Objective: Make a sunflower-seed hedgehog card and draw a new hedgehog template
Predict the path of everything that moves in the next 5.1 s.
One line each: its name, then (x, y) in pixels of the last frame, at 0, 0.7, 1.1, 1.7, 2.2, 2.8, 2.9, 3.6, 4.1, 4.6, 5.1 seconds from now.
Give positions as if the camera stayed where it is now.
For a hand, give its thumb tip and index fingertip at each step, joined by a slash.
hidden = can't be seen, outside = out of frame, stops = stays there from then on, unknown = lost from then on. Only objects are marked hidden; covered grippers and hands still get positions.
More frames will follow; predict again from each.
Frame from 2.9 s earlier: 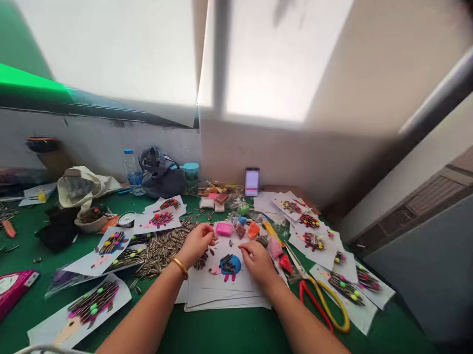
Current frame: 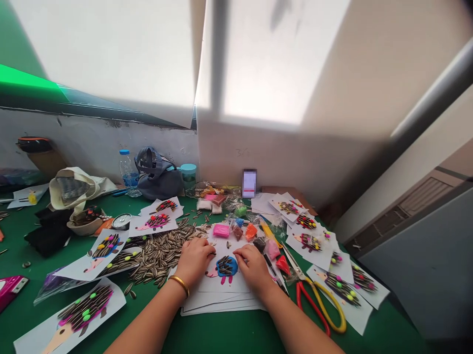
striped sunflower seed: (214, 253) (221, 250) (225, 248) (222, 248) (222, 249) (222, 248) (223, 247) (224, 247) (224, 248) (224, 248) (227, 247)
left hand: (212, 254)/(215, 254) (216, 257)/(217, 260) (223, 251)/(226, 246) (221, 249)/(222, 256) (219, 252)/(220, 257) (221, 251)/(223, 258) (222, 248)/(223, 257) (223, 249)/(222, 254) (220, 252)/(223, 254) (221, 254)/(225, 253) (221, 253)/(222, 248)
right hand: (238, 255)/(232, 255) (243, 258)/(232, 244) (230, 254)/(225, 249) (225, 250)/(221, 249) (225, 250)/(221, 251) (225, 250)/(222, 252) (226, 249)/(222, 251) (229, 251)/(221, 250) (228, 252)/(222, 249) (228, 251)/(224, 251) (232, 248)/(228, 250)

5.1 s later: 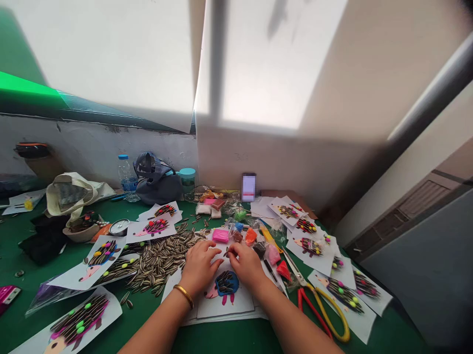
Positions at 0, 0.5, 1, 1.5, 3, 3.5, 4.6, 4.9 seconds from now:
striped sunflower seed: (227, 253) (232, 252) (233, 270) (231, 271) hidden hidden hidden hidden
sunflower seed shell half: hidden (227, 251) hidden hidden (235, 262) (236, 278) hidden hidden
left hand: (220, 259)/(221, 254) (218, 254)/(221, 255) (218, 259)/(220, 259) (218, 259)/(221, 260) (218, 262)/(224, 256) (216, 269)/(216, 267) (215, 266)/(214, 266) (210, 259)/(213, 260)
right hand: (231, 254)/(228, 255) (234, 254)/(231, 255) (238, 270)/(232, 269) (236, 270)/(230, 270) (240, 264)/(237, 264) (241, 277)/(238, 279) (242, 269)/(240, 270) (240, 262)/(233, 257)

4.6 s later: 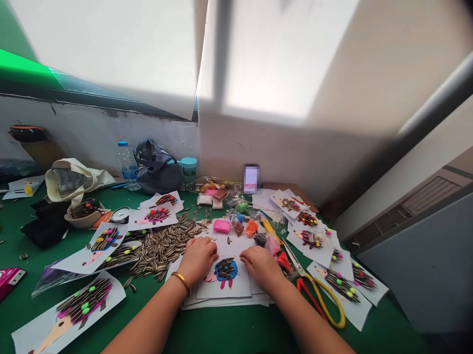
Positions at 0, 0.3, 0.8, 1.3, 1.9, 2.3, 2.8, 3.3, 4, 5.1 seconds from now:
striped sunflower seed: (228, 240) (228, 240) (224, 240) (220, 239) (215, 241) (213, 241) (215, 241) stops
left hand: (216, 255)/(215, 254) (211, 248)/(214, 249) (215, 246)/(216, 246) (222, 242)/(218, 254) (215, 248)/(215, 253) (213, 248)/(212, 252) (213, 246)/(215, 254) (219, 240)/(220, 243) (217, 244)/(218, 247) (214, 243)/(218, 243)
right hand: (242, 258)/(240, 259) (240, 252)/(234, 247) (231, 239)/(229, 240) (222, 243)/(217, 244) (219, 245)/(216, 247) (217, 247)/(215, 248) (218, 246)/(214, 246) (220, 246)/(215, 243) stops

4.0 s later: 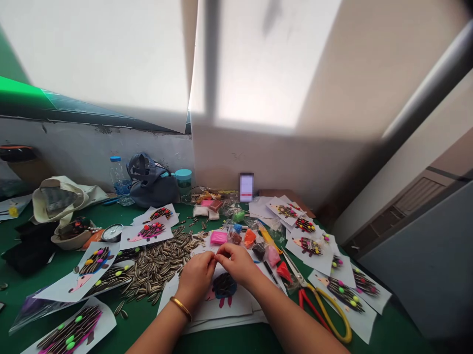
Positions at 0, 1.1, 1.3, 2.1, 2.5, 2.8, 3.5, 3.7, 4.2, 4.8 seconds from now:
striped sunflower seed: (215, 255) (215, 256) (215, 256) (217, 256) (217, 254) (220, 254) (220, 257) stops
right hand: (217, 257)/(216, 259) (218, 256)/(215, 257) (217, 258)/(215, 257) (220, 258)/(218, 259) (221, 258)/(219, 258) (225, 254)/(223, 255) (223, 260)/(220, 258) (224, 260)/(220, 259) (226, 262)/(223, 260) (228, 260)/(224, 258)

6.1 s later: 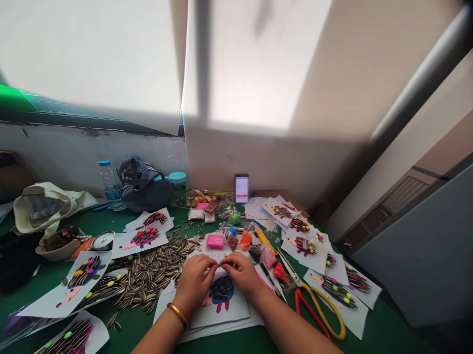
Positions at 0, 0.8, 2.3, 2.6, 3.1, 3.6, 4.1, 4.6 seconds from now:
striped sunflower seed: (220, 265) (219, 264) (231, 279) (230, 280) hidden hidden hidden hidden
right hand: (224, 265)/(220, 264) (224, 265)/(221, 264) (238, 281)/(234, 282) (235, 280)/(232, 282) (236, 280)/(232, 285) (237, 273)/(233, 273) (226, 266)/(220, 261) (228, 267)/(225, 268)

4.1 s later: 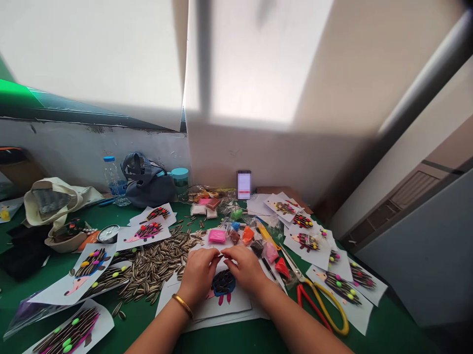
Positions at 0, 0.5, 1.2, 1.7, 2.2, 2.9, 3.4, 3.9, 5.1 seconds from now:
sunflower seed shell half: (221, 254) (223, 261) (235, 281) (233, 285) hidden hidden hidden hidden hidden
left hand: (217, 257)/(219, 259) (220, 262)/(221, 258) (214, 264)/(216, 268) (213, 264)/(216, 268) (214, 264)/(217, 269) (213, 264)/(216, 268) (206, 253)/(208, 256) (186, 255)/(189, 253) (222, 251)/(222, 241)
right hand: (227, 260)/(221, 255) (229, 261)/(226, 262) (240, 280)/(238, 282) (238, 285)/(237, 287) (237, 283)/(237, 288) (238, 263)/(235, 267) (243, 261)/(232, 254) (242, 261)/(231, 256) (222, 258)/(219, 259)

